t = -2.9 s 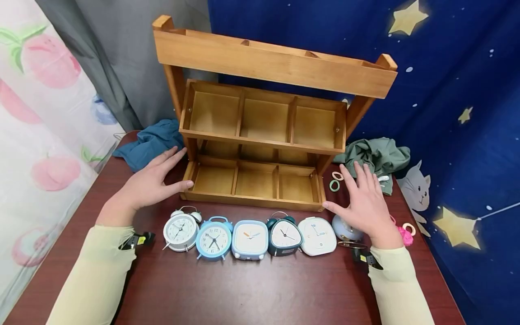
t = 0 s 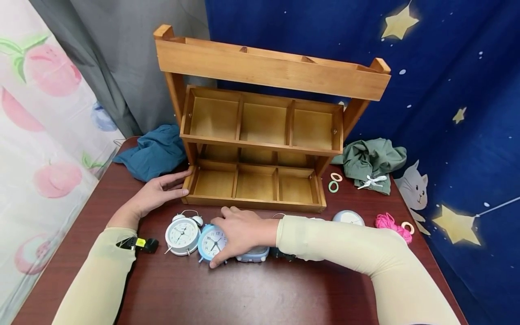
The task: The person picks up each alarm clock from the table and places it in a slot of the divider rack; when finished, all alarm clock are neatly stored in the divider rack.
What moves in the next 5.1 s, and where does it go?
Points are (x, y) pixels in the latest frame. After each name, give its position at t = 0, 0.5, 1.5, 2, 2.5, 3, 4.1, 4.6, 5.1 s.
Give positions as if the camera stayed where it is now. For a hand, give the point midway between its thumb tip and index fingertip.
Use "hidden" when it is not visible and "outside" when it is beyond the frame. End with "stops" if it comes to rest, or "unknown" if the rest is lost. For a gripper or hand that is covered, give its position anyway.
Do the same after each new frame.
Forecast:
light blue twin-bell alarm clock: (214, 243) (213, 243) (213, 181) (209, 178) (210, 179) stops
blue square alarm clock: (253, 253) (253, 253) (253, 253) (253, 253) (253, 253) (253, 253) (250, 243) (250, 209) (260, 176)
right hand: (206, 244) (208, 247) (206, 182) (203, 178) (202, 178) (205, 177) (240, 244) (240, 209) (251, 176)

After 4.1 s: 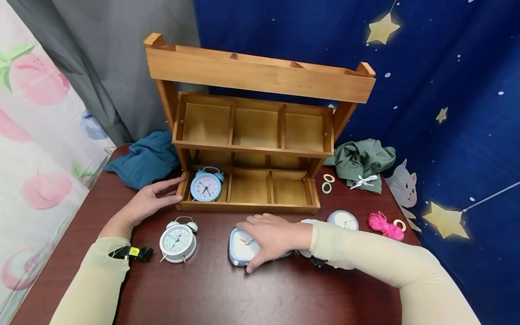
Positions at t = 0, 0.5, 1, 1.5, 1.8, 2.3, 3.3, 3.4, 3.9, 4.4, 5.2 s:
blue square alarm clock: (245, 246) (245, 212) (253, 179) (250, 184) stops
dark green twin-bell alarm clock: (281, 242) (281, 242) (281, 242) (281, 242) (281, 242) (281, 242) (283, 239) (283, 239) (283, 239) (283, 234) (293, 186)
right hand: (236, 248) (235, 212) (245, 180) (243, 185) (243, 185) (250, 184) (270, 238) (271, 241) (270, 242) (270, 236) (284, 185)

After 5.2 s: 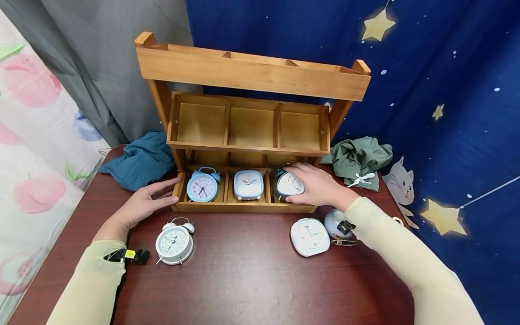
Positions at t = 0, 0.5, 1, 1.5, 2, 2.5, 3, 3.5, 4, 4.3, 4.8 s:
white twin-bell alarm clock: (174, 243) (174, 243) (174, 243) (174, 243) (174, 243) (174, 243) (174, 243) (174, 243) (172, 243) (173, 243) (193, 235)
right hand: (280, 184) (278, 186) (277, 187) (277, 183) (244, 189) (206, 213) (179, 235) (165, 241) (162, 245) (164, 244) (185, 235)

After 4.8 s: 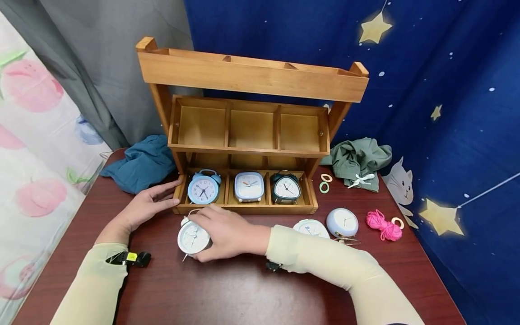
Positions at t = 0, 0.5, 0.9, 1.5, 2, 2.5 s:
white twin-bell alarm clock: (194, 237) (208, 171) (202, 131) (200, 123) stops
right hand: (186, 237) (200, 171) (193, 130) (191, 123) stops

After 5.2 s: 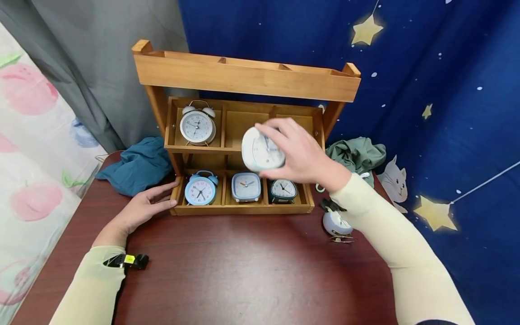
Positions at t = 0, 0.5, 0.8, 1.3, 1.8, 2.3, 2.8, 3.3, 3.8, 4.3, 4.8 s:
white rounded square alarm clock: (263, 149) (248, 123) (248, 124) (248, 124) (248, 125) (249, 131) stops
lavender round alarm clock: (338, 223) (338, 223) (338, 223) (338, 223) (338, 223) (338, 223) (338, 223) (338, 223) (337, 220) (331, 219) (323, 165)
right hand: (253, 152) (237, 123) (236, 124) (236, 124) (236, 124) (239, 129) (275, 144) (323, 189) (329, 216) (323, 219) (314, 167)

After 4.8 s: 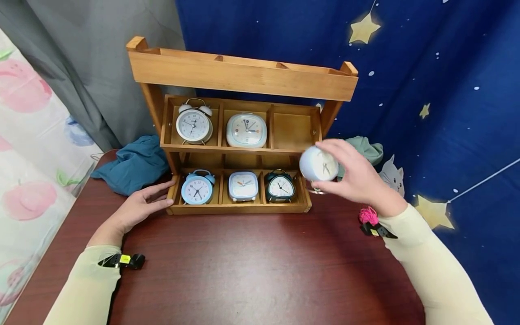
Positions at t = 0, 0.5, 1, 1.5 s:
lavender round alarm clock: (318, 165) (300, 122) (291, 124) (290, 126)
right hand: (311, 167) (291, 122) (281, 123) (279, 124)

